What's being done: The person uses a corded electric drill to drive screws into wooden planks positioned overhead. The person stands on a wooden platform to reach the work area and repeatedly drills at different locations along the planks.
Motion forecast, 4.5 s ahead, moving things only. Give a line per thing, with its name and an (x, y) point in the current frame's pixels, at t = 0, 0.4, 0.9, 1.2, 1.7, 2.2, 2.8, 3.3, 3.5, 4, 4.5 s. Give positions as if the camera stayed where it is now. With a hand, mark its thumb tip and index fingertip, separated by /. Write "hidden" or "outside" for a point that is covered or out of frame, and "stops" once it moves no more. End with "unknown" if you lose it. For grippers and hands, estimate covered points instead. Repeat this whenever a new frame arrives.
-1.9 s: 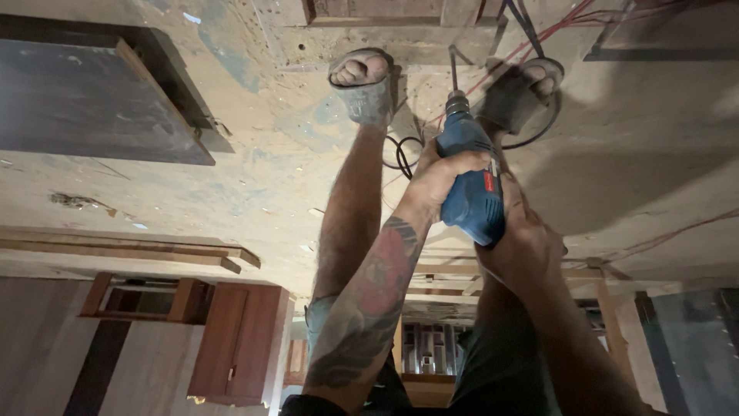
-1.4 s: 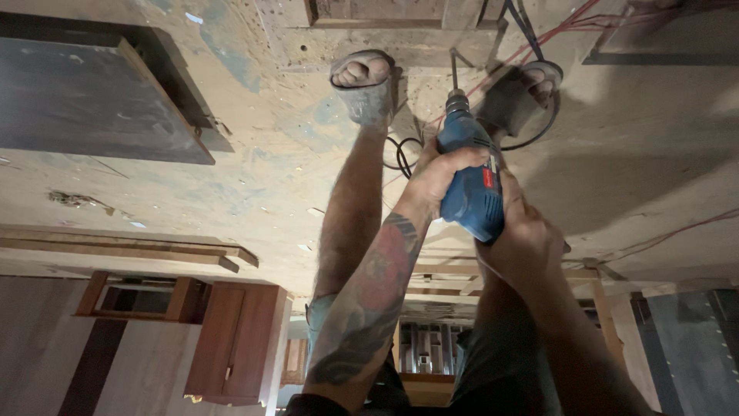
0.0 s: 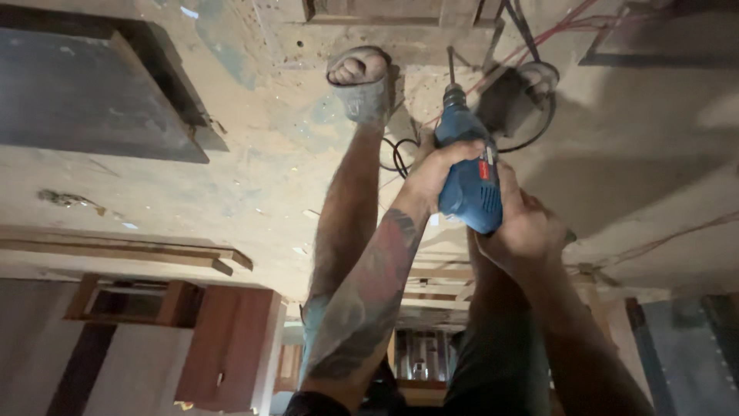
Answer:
blue corded electric drill: (468, 165) (470, 165) (470, 173) (472, 258) (511, 311) (579, 309) (561, 233) (559, 182) (560, 177) (569, 170) (573, 168)
left hand: (476, 145)/(458, 130) (482, 143)/(471, 132) (480, 155)/(473, 134) (451, 207)/(467, 207) (542, 237)/(531, 230) (527, 132)/(538, 143) (467, 117)/(459, 122) (578, 175)/(542, 132) (585, 171)/(547, 130) (589, 162)/(549, 121) (598, 159)/(549, 116)
right hand: (477, 207)/(496, 159) (476, 212)/(500, 159) (475, 223)/(507, 168) (484, 318)/(514, 266) (533, 378)/(552, 333) (592, 373)/(627, 319) (562, 306)/(593, 265) (561, 230)/(607, 204) (560, 226)/(604, 201) (566, 223)/(616, 190) (567, 221)/(614, 186)

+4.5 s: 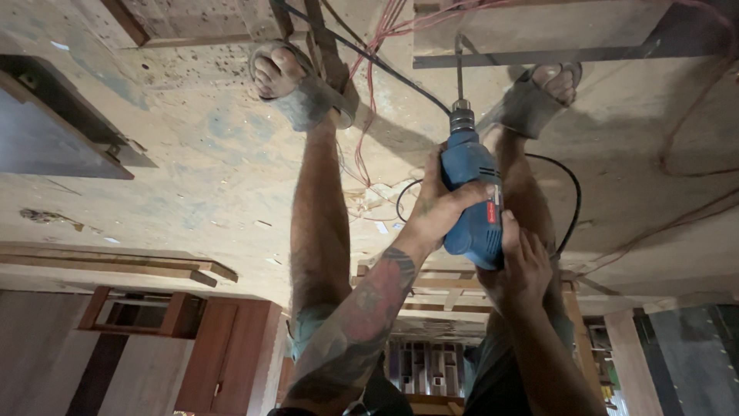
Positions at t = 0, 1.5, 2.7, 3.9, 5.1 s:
blue corded electric drill: (473, 193) (474, 188) (465, 186) (471, 174) (472, 171)
left hand: (488, 186)/(454, 143) (491, 182)/(448, 139) (473, 157)/(476, 150) (484, 144)/(476, 138) (482, 137)/(485, 140)
right hand: (476, 242)/(507, 211) (476, 239)/(509, 207) (489, 253)/(507, 188) (491, 232)/(512, 170) (493, 237)/(517, 168)

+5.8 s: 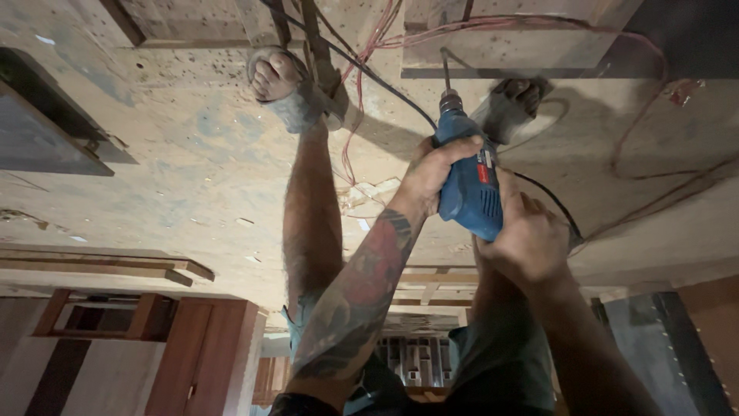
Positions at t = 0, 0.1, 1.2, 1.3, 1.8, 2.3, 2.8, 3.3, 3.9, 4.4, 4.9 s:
blue corded electric drill: (468, 170) (468, 170) (467, 163) (468, 163) (466, 160) (467, 163) (467, 161) (471, 170) (497, 289) (502, 294) (499, 288)
left hand: (475, 139)/(471, 139) (474, 138)/(467, 139) (476, 133)/(476, 137) (474, 134)/(476, 138) (472, 131)/(477, 135) (467, 130)/(476, 133) (465, 129)/(474, 131) (470, 139)/(474, 136) (488, 195)/(487, 201) (516, 221)/(498, 215) (513, 215)/(505, 209)
right hand: (480, 227)/(504, 167) (480, 224)/(502, 166) (482, 228)/(503, 161) (483, 227)/(503, 158) (480, 214)/(497, 155) (490, 212)/(499, 150) (488, 214)/(494, 152) (499, 222)/(501, 164) (514, 351)/(540, 303) (509, 345)/(535, 292) (503, 348)/(534, 299)

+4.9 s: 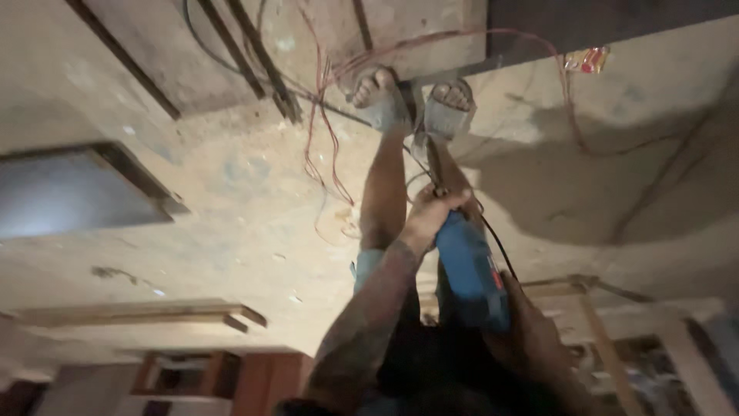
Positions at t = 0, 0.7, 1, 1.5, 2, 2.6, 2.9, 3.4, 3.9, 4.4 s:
blue corded electric drill: (469, 266) (449, 242) (445, 202) (460, 176) (469, 171) (468, 168) (469, 167) (450, 168) (450, 162) (457, 150)
left hand: (465, 196)/(460, 193) (436, 177)/(437, 166) (450, 174)/(433, 146) (467, 160)/(436, 130) (480, 159)/(448, 130) (479, 152)/(442, 124) (480, 149)/(442, 122) (436, 153)/(435, 133) (443, 140)/(461, 142) (447, 125)/(455, 119)
right hand: (485, 326)/(507, 273) (461, 295)/(469, 241) (460, 254)/(477, 208) (478, 229)/(496, 183) (479, 216)/(494, 182) (479, 213)/(491, 177) (484, 214)/(496, 175) (480, 202)/(464, 166) (457, 197)/(446, 168) (495, 202)/(482, 134)

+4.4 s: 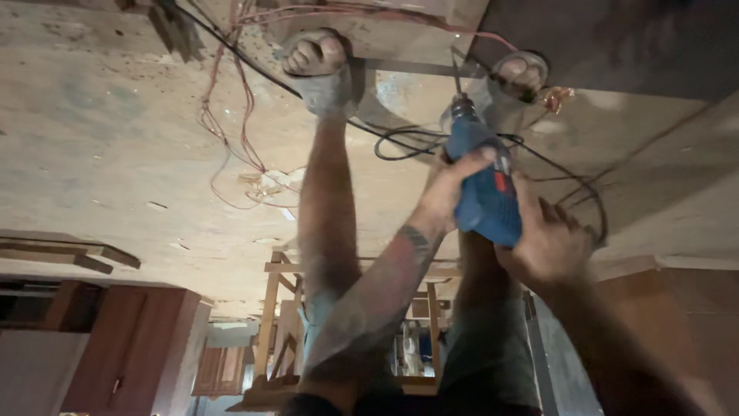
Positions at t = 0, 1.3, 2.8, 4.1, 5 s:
blue corded electric drill: (484, 178) (499, 182) (500, 177) (499, 172) (497, 170)
left hand: (489, 153)/(487, 142) (517, 160)/(502, 149) (512, 157)/(507, 151) (505, 145)/(505, 143) (501, 141)/(512, 137)
right hand: (504, 238)/(518, 173) (498, 236)/(531, 187) (499, 229)/(535, 178) (508, 222)/(534, 169) (520, 215)/(529, 160)

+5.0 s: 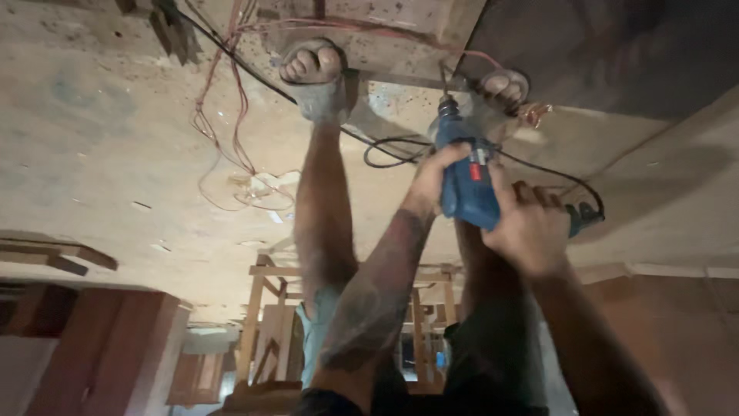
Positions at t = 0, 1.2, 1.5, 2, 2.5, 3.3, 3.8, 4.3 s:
blue corded electric drill: (468, 168) (489, 213) (531, 278) (499, 305) (517, 381) outside outside outside
left hand: (471, 140)/(482, 137) (489, 178)/(488, 173) (486, 188)/(504, 196) (487, 233)/(486, 231) (462, 237)/(481, 241) (448, 175)/(495, 191) (438, 159)/(498, 192) (389, 405)/(480, 396)
right hand: (489, 211)/(495, 156) (505, 278)/(529, 214) (537, 336)/(580, 276) (515, 345)/(548, 276) outside outside unknown

